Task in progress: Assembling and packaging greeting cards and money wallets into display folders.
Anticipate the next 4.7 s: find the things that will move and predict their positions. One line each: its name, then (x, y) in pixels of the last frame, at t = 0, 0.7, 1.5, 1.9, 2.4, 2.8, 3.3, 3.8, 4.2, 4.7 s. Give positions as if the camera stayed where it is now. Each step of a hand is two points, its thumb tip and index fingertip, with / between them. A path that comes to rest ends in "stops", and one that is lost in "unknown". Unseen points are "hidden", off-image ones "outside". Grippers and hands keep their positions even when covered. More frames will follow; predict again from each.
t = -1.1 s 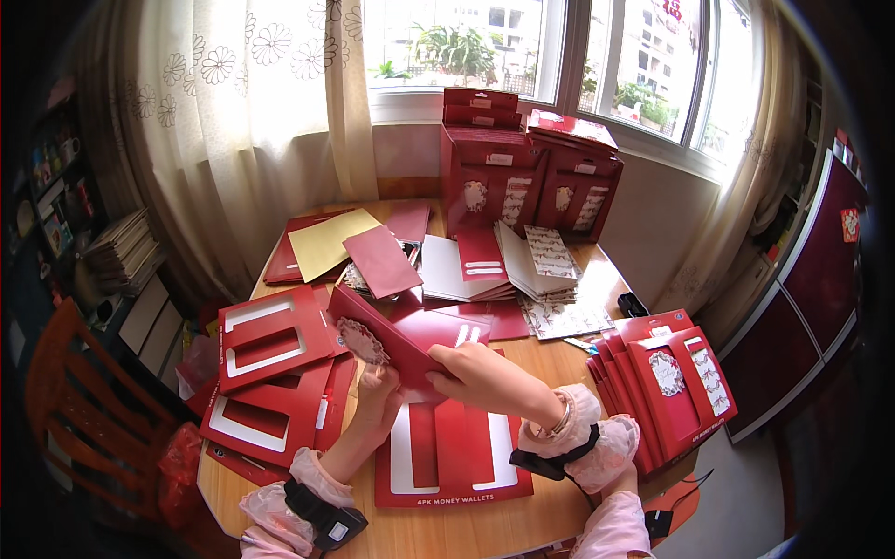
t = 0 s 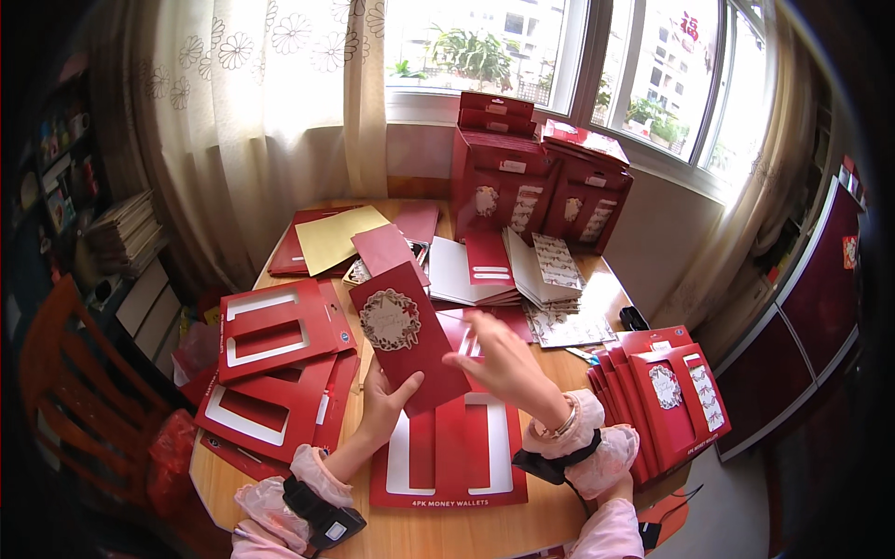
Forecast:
red money wallet card with wreath decoration: (407, 337) (411, 347) (431, 356) (428, 351) (422, 354) (424, 352) (417, 348) (417, 345) (426, 345) (425, 348)
left hand: (420, 374)/(403, 343) (416, 392)/(402, 357) (428, 398)/(409, 362) (427, 394)/(405, 354) (414, 387)/(403, 360) (421, 390)/(404, 360) (423, 390)/(401, 361) (419, 387)/(388, 342) (424, 386)/(397, 338) (421, 380)/(404, 343)
right hand: (448, 360)/(460, 335) (413, 380)/(445, 327) (431, 363)/(462, 290) (455, 344)/(480, 294) (401, 396)/(455, 326) (428, 374)/(463, 317) (447, 359)/(463, 325) (456, 330)/(455, 306) (451, 335)/(443, 325) (450, 331)/(444, 326)

